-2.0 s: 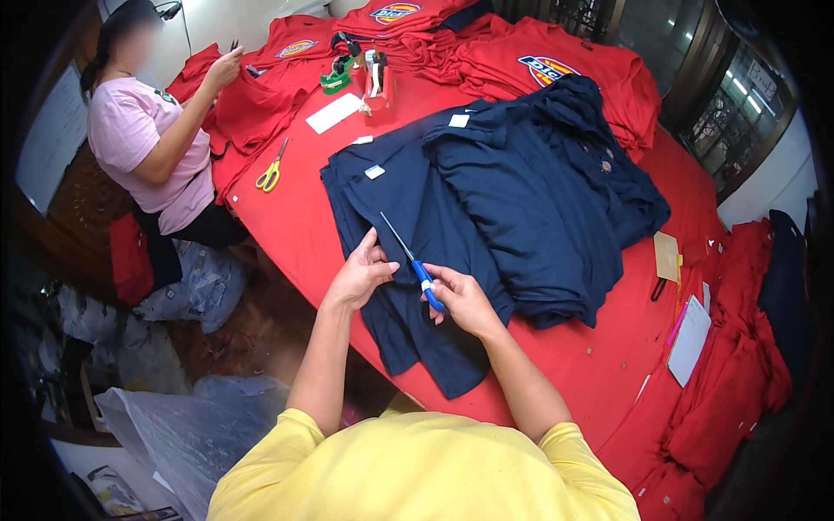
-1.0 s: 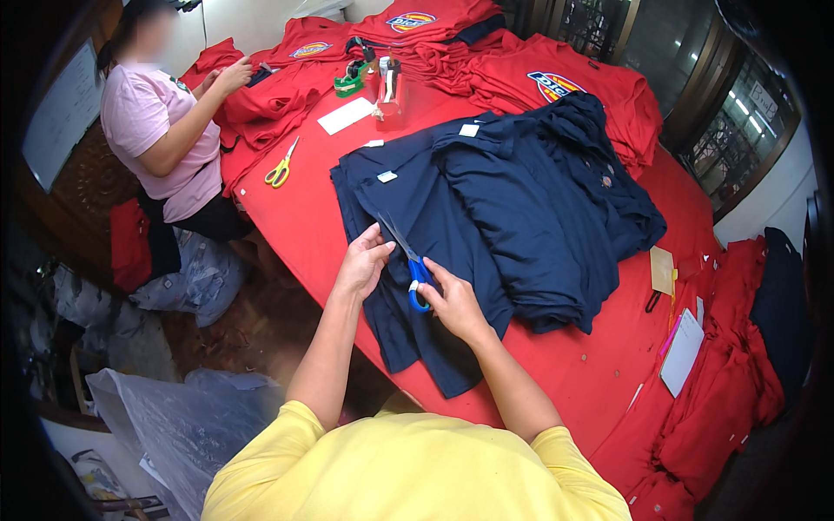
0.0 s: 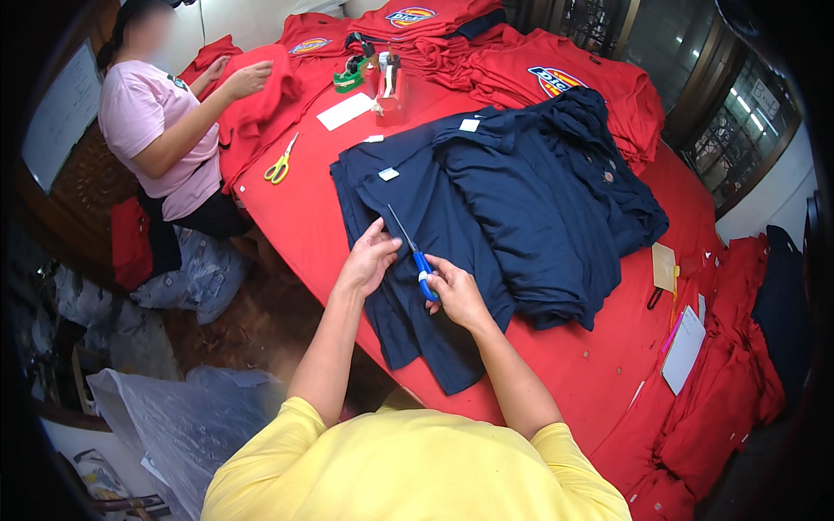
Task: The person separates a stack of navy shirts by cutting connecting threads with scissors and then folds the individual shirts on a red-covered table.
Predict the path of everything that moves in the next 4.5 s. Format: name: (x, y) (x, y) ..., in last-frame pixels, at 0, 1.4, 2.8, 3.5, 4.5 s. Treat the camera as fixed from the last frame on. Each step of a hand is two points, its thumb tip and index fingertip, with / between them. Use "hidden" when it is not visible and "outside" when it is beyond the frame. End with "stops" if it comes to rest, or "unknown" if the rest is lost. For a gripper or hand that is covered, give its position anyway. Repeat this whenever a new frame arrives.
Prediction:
blue-handled scissors: (417, 255) (419, 254) (608, 195) (546, 317) (407, 321)
stack of navy shirts: (502, 219) (499, 219) (484, 213) (488, 221) (489, 214)
left hand: (394, 240)/(392, 216) (393, 223)/(392, 213) (336, 275)/(314, 257) (417, 307)/(412, 298) (406, 317)/(414, 319)
right hand: (427, 278)/(425, 258) (427, 278)/(427, 258) (583, 226)/(581, 213) (524, 342)/(547, 313) (435, 338)/(412, 307)

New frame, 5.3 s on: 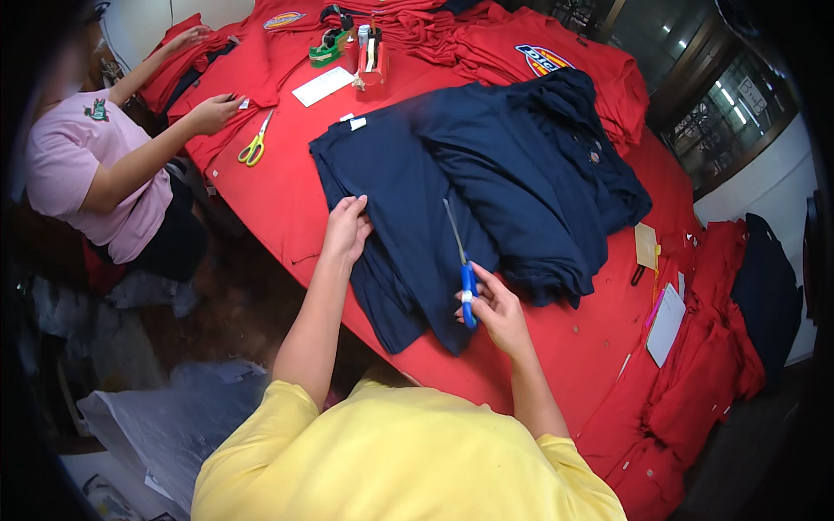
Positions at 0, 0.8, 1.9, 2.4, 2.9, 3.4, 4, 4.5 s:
blue-handled scissors: (465, 266) (402, 234) (396, 211) (405, 222) (423, 322) (608, 295) (480, 293) (426, 245)
stack of navy shirts: (480, 193) (463, 190) (461, 181) (465, 188) (472, 190) (478, 192) (470, 201) (465, 195)
left hand: (364, 197)/(364, 198) (376, 207)/(377, 194) (364, 184)/(368, 165) (350, 194)/(341, 174) (340, 213)/(339, 211) (304, 254)/(300, 245) (397, 313)/(391, 309) (384, 309)/(379, 305)
right hand: (463, 301)/(466, 268) (414, 260)/(418, 228) (407, 235)/(407, 211) (422, 248)/(414, 226) (442, 344)/(432, 309) (602, 292)/(607, 287) (475, 318)/(485, 285) (451, 256)/(450, 222)

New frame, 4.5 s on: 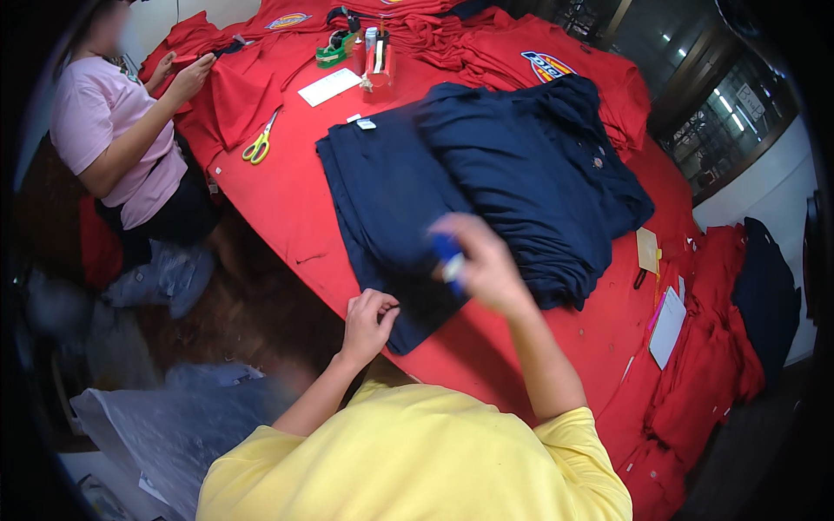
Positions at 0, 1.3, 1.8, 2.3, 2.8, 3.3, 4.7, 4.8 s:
blue-handled scissors: (443, 245) (492, 154) (643, 331) (426, 330) (389, 307) (635, 290) (474, 292) (491, 289)
stack of navy shirts: (480, 198) (482, 196) (484, 198) (486, 194) (490, 199) (496, 194) (512, 202) (514, 201)
left hand: (395, 311)/(390, 306) (363, 269)/(367, 266) (387, 298)/(371, 304) (424, 353)/(428, 346) (364, 339)/(364, 338) (384, 295)/(368, 294) (421, 289)/(423, 287) (416, 275)/(423, 269)
right hand: (467, 257)/(467, 223) (500, 176)/(499, 160) (635, 324)/(637, 322) (436, 363)/(443, 308) (409, 330)/(391, 284) (629, 281)/(632, 282) (455, 326)/(479, 289) (464, 319)/(489, 285)

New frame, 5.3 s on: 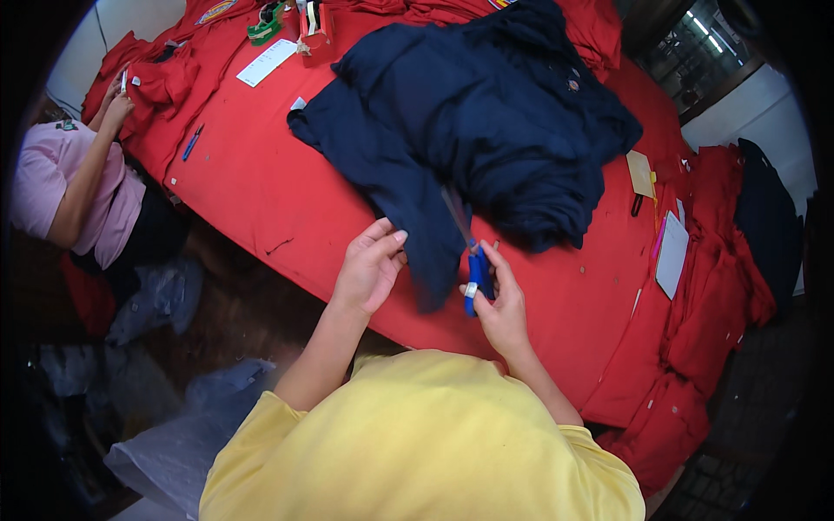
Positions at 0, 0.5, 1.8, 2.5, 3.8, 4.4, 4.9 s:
blue-handled scissors: (473, 250) (434, 221) (425, 256) (410, 226) (386, 201) (399, 166) (389, 189)
left hand: (401, 234)/(407, 214) (388, 219)/(397, 210) (387, 220)/(388, 189) (383, 205)/(380, 169) (351, 172)/(352, 149) (372, 178)/(369, 159) (257, 133)/(289, 117)
right hand: (468, 287)/(485, 240) (429, 268)/(441, 214) (437, 295)/(436, 256) (424, 259)/(424, 219) (399, 231)/(399, 196) (402, 203)/(407, 163) (407, 220)/(402, 185)

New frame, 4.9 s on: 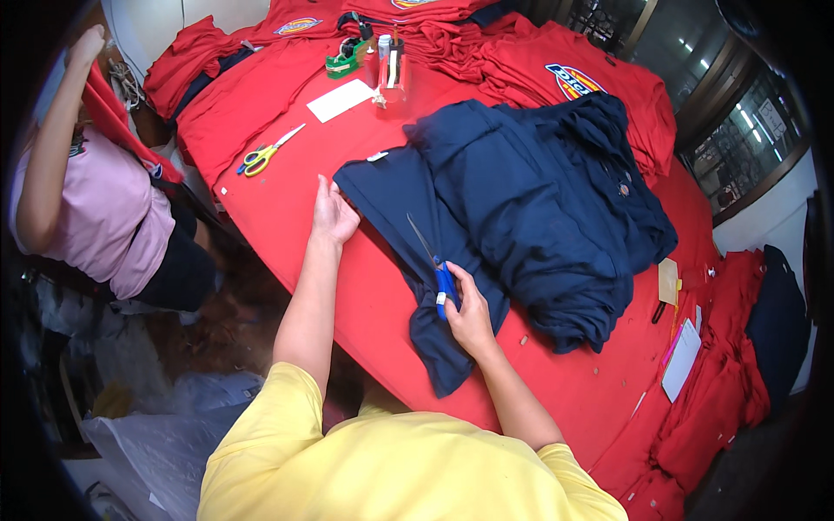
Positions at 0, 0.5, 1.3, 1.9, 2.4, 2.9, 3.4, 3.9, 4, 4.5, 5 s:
blue-handled scissors: (439, 267) (448, 271) (417, 242) (416, 242) (415, 236) (419, 235) (425, 259) (589, 351) (616, 373) (621, 391) (617, 396)
left hand: (322, 175)/(356, 168) (329, 177)/(349, 177) (384, 214)/(385, 199) (390, 219)/(388, 197) (380, 204)/(383, 192) (386, 212)/(387, 194) (369, 210)/(349, 184) (310, 253)/(276, 240) (285, 281)/(252, 269) (422, 297)/(412, 259) (325, 235)/(304, 208)
right hand: (449, 300)/(452, 266) (457, 302)/(459, 268) (430, 272)/(435, 238) (429, 268)/(429, 242) (427, 261)/(428, 236) (430, 259)/(429, 235) (442, 288)/(435, 260) (576, 373)/(591, 346) (603, 383)/(620, 363) (616, 406)/(627, 396) (495, 368)/(507, 352)

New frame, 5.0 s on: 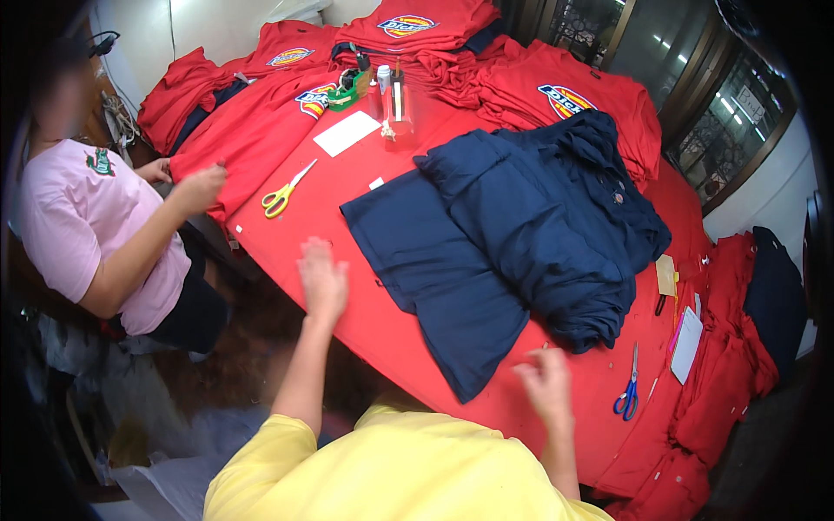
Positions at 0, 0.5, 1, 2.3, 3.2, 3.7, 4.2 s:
stack of navy shirts: (515, 237) (505, 228) (514, 229) (486, 244) (507, 218) (498, 255) (501, 258)
left hand: (346, 267)/(322, 243) (414, 293)/(409, 261) (351, 213)/(335, 196) (431, 292)/(424, 284) (466, 205)/(465, 183) (352, 340)/(366, 331) (480, 233)/(475, 196)
right hand: (523, 374)/(531, 358) (471, 374)/(466, 365) (496, 387)/(488, 372) (610, 304)/(611, 286) (615, 274)/(618, 273) (592, 383)/(590, 375) (574, 256)/(593, 245)

